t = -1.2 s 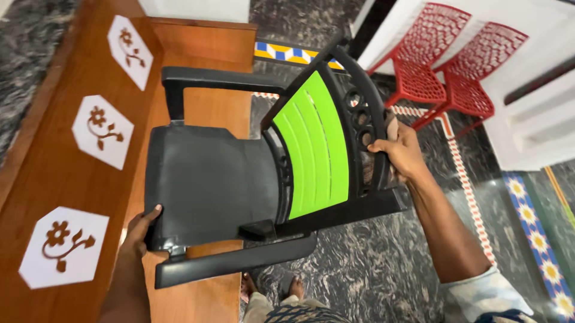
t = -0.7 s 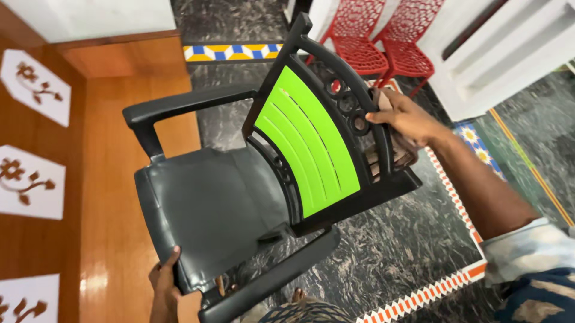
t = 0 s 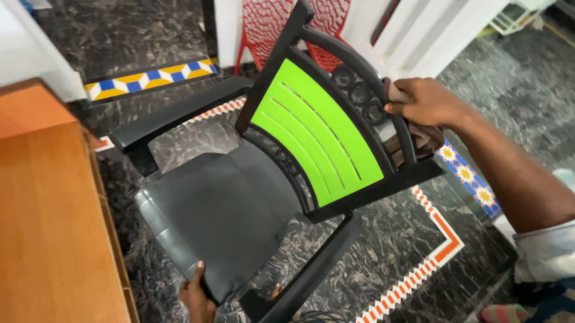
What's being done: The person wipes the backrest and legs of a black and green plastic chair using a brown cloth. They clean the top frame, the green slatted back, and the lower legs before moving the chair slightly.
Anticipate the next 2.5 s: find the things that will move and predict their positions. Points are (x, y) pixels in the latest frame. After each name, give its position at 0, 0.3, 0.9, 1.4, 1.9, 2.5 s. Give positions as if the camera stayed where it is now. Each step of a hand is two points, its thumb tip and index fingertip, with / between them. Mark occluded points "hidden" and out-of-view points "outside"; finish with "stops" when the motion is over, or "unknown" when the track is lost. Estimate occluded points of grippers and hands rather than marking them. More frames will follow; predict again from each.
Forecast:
black and green plastic chair: (279, 179) (305, 154) (348, 136) (362, 132) (363, 142) (368, 126)
brown cloth: (416, 130) (448, 122) (494, 135) (478, 120) (453, 120) (443, 97)
left hand: (201, 262)/(197, 266) (225, 227)/(220, 231) (266, 192)/(263, 196) (285, 187)/(275, 197) (311, 190)/(295, 196) (325, 178)/(314, 183)
right hand: (389, 110)/(394, 96) (425, 97)/(433, 82) (480, 103)/(493, 101) (469, 94)/(473, 86) (449, 110)/(453, 104) (439, 89)/(438, 83)

